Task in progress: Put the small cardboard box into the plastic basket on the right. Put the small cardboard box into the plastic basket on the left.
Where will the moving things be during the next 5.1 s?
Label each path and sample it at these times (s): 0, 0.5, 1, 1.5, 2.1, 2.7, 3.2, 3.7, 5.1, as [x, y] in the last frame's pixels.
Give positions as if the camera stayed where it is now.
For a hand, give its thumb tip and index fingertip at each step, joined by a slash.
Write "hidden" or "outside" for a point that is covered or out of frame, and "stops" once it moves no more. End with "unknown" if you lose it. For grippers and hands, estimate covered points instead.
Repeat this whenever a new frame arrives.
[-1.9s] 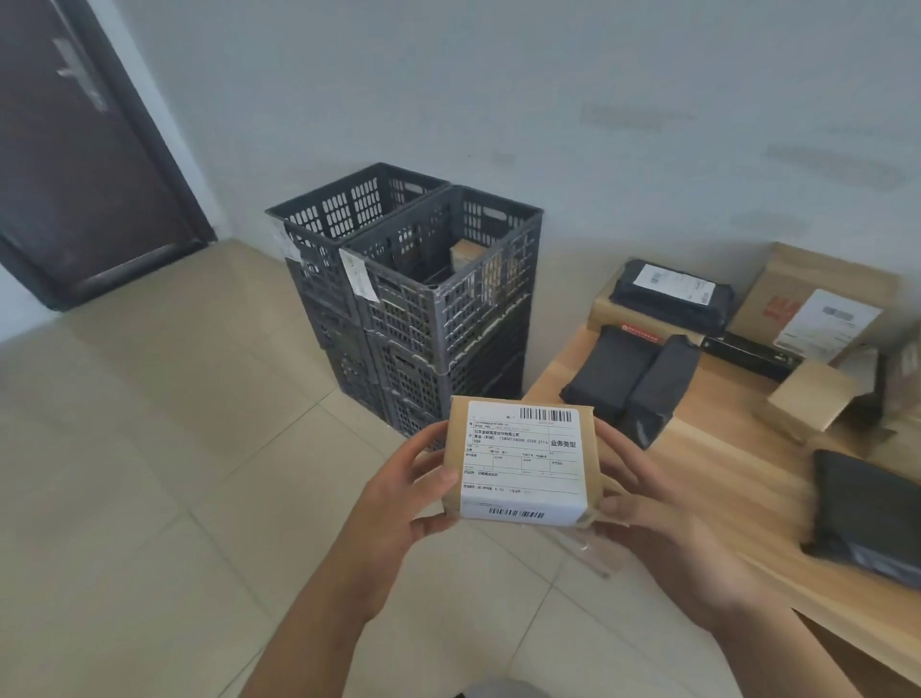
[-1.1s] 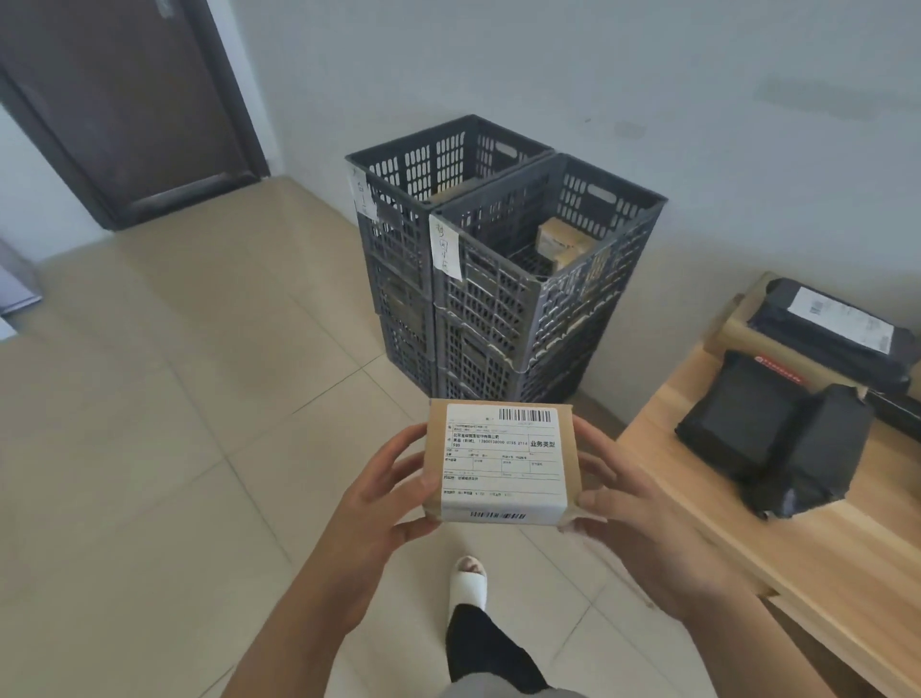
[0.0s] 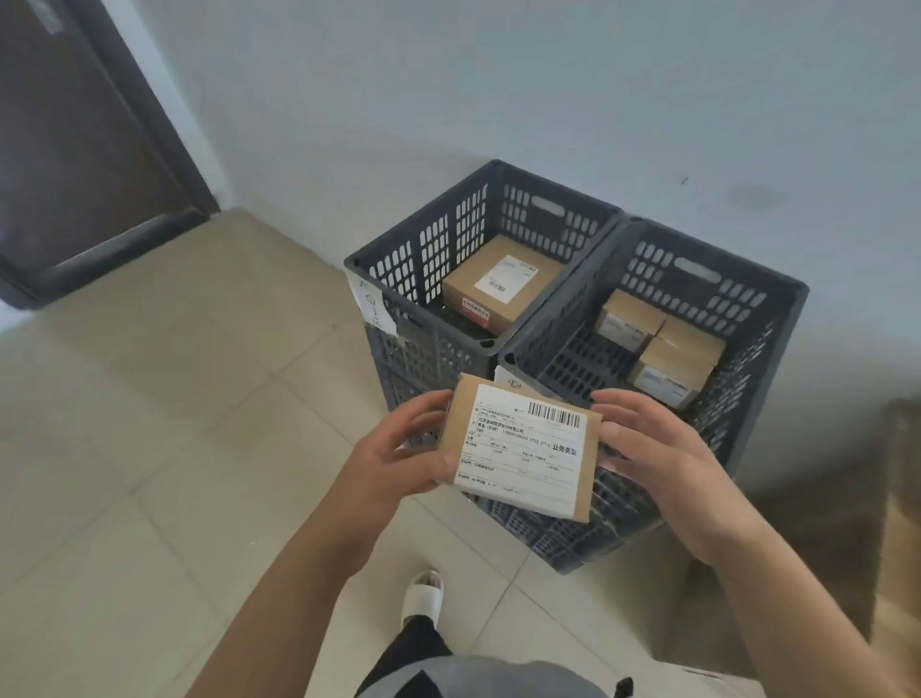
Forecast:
small cardboard box with white label: [521, 446] [525, 384] [612, 310] [611, 315] [614, 338] stops
left hand: [458, 465]/[462, 396] [473, 365]/[508, 311] [541, 272]/[537, 246] [554, 325]/[534, 286] [549, 322]/[533, 285] [550, 321]/[533, 285] [551, 323]/[534, 288] [552, 323]/[534, 288] [557, 311]/[533, 278]
right hand: [589, 426]/[587, 396] [544, 373]/[552, 332] [627, 316]/[634, 271] [616, 325]/[632, 293] [622, 352]/[626, 323] [614, 351]/[625, 320] [666, 386]/[682, 355] [633, 365]/[671, 347] [623, 327]/[649, 323]

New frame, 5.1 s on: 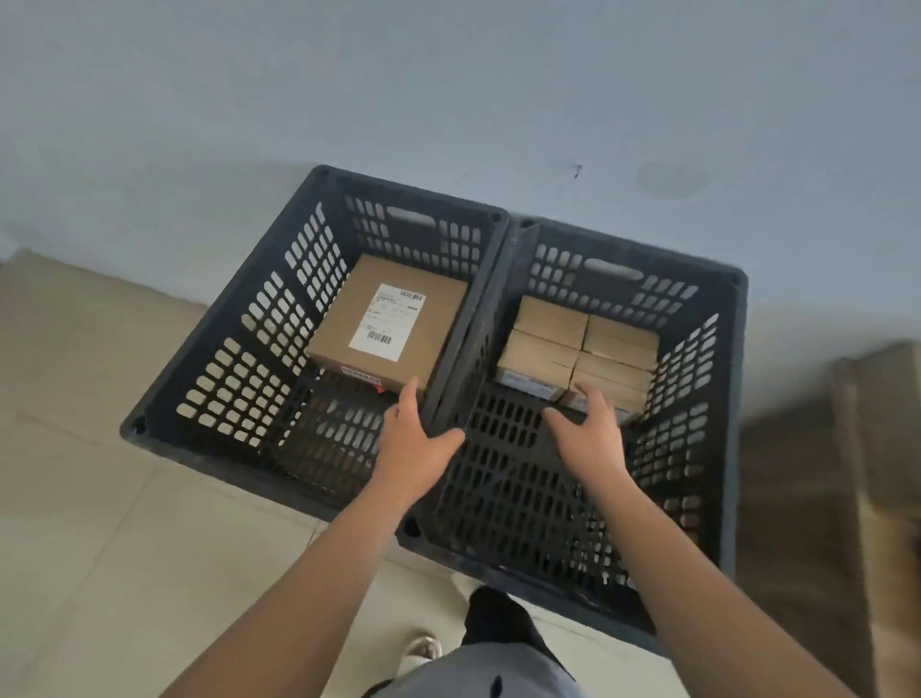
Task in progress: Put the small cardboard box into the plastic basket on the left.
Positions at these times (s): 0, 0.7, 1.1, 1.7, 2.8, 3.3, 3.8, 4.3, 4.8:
left hand: [458, 423]/[413, 371] outside outside outside outside outside outside outside unknown
right hand: [548, 403]/[577, 378] outside outside outside outside outside outside unknown

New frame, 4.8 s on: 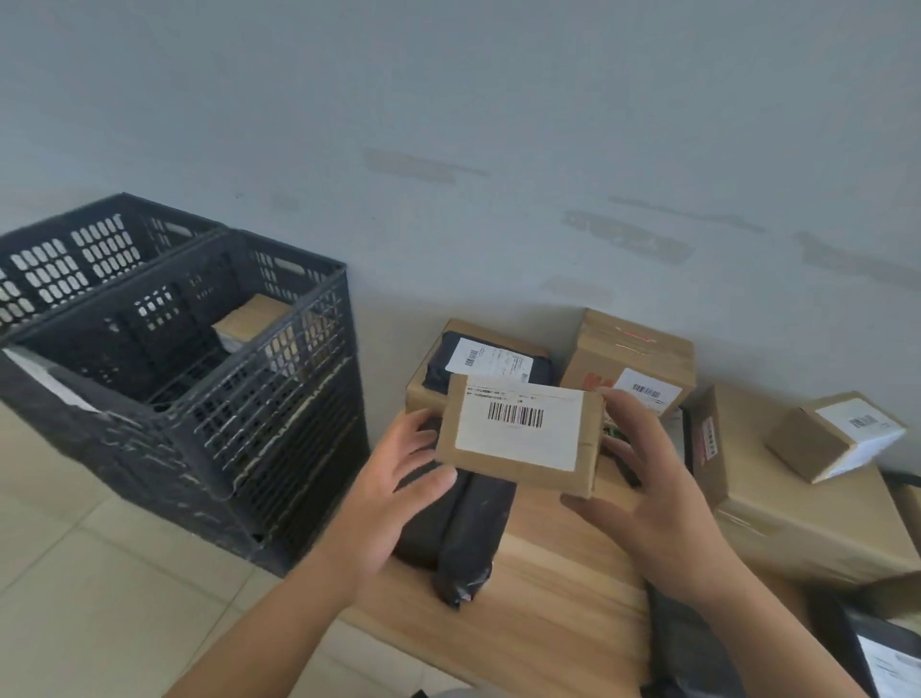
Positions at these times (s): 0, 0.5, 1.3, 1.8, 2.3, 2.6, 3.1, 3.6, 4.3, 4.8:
small cardboard box with white label: [521, 433] [463, 492] [490, 492] [506, 491] [459, 488] [399, 532] [223, 594] outside outside outside
left hand: [469, 477]/[443, 411] [405, 491]/[428, 445] [403, 560]/[427, 418] [438, 551]/[450, 416] [423, 536]/[378, 427] [371, 607]/[302, 505] outside/[71, 621] outside outside outside
right hand: [562, 502]/[584, 397] [517, 562]/[523, 442] [580, 540]/[558, 459] [594, 534]/[574, 459] [548, 499]/[518, 438] [482, 511]/[437, 465] [318, 542]/[265, 500] [79, 555]/[6, 513] outside outside

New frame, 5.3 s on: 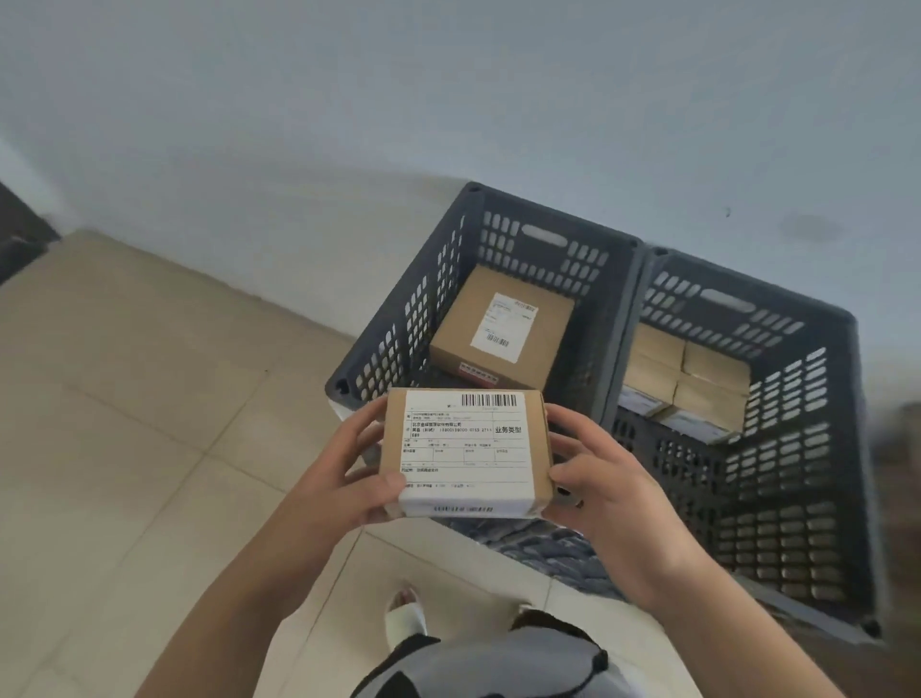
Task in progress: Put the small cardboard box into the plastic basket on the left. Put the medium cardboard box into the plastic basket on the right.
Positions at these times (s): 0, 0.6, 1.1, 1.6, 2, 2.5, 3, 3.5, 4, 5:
small cardboard box with white label: [465, 452] [603, 382] [626, 355] [541, 320] [571, 308] [578, 310] [572, 313] [572, 313] [572, 313] hidden
left hand: [410, 485]/[399, 394] [553, 389]/[529, 342] [612, 361]/[568, 340] [530, 310]/[509, 298] [561, 299]/[552, 297] [572, 315]/[562, 299] [562, 294]/[541, 286] [538, 457]/[536, 420] outside outside
right hand: [553, 474]/[525, 417] [672, 427]/[664, 368] [646, 411]/[677, 375] [597, 364]/[648, 357] [586, 369]/[642, 355] [589, 371]/[639, 361] [589, 364]/[639, 353] [586, 462]/[638, 433] outside outside

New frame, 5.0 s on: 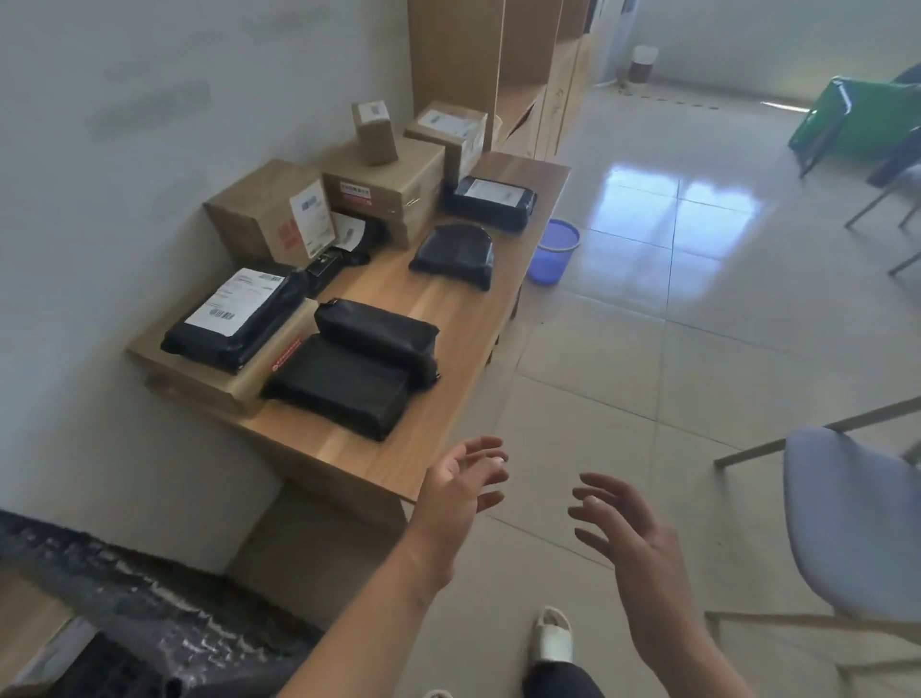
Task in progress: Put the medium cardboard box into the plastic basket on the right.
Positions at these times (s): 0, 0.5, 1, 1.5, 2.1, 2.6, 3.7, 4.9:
medium cardboard box with red lettering: [273, 214] [273, 214] [273, 214] [282, 214] [299, 206] [405, 225] [467, 248] [478, 191]
left hand: [495, 463]/[504, 448] [524, 315]/[524, 307] [347, 229]/[341, 225] [254, 192]/[226, 214] [271, 199]/[257, 207] [411, 238]/[397, 243] [500, 232]/[434, 211] [533, 165]/[463, 190]
right hand: [581, 500]/[577, 483] [604, 315]/[594, 306] [484, 206]/[473, 201] [336, 172]/[339, 172] [343, 165]/[330, 157] [454, 154]/[428, 153] [508, 210]/[503, 209] [537, 139]/[493, 145]

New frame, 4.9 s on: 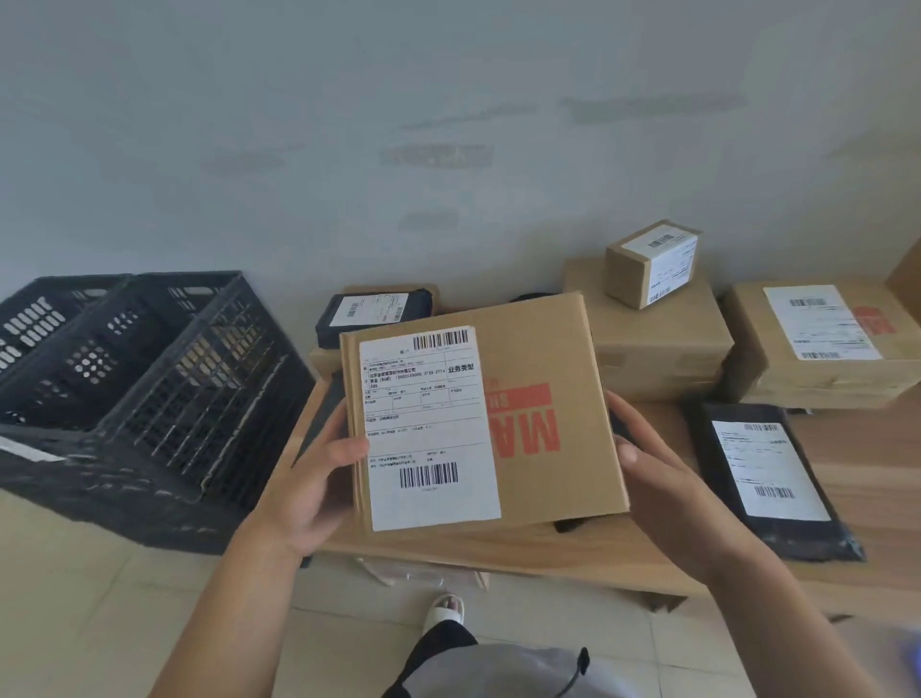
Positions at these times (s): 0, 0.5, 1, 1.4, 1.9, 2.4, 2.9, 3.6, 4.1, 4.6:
medium cardboard box with red lettering: [484, 413] [480, 454] [160, 627] outside outside outside outside outside outside outside
left hand: [389, 451]/[397, 389] [386, 486]/[386, 403] [98, 668]/[139, 551] outside outside outside outside outside outside outside/[25, 335]
right hand: [602, 449]/[590, 390] [603, 463]/[559, 414] [330, 569]/[336, 492] outside outside outside outside outside outside/[11, 333] [70, 338]/[90, 341]

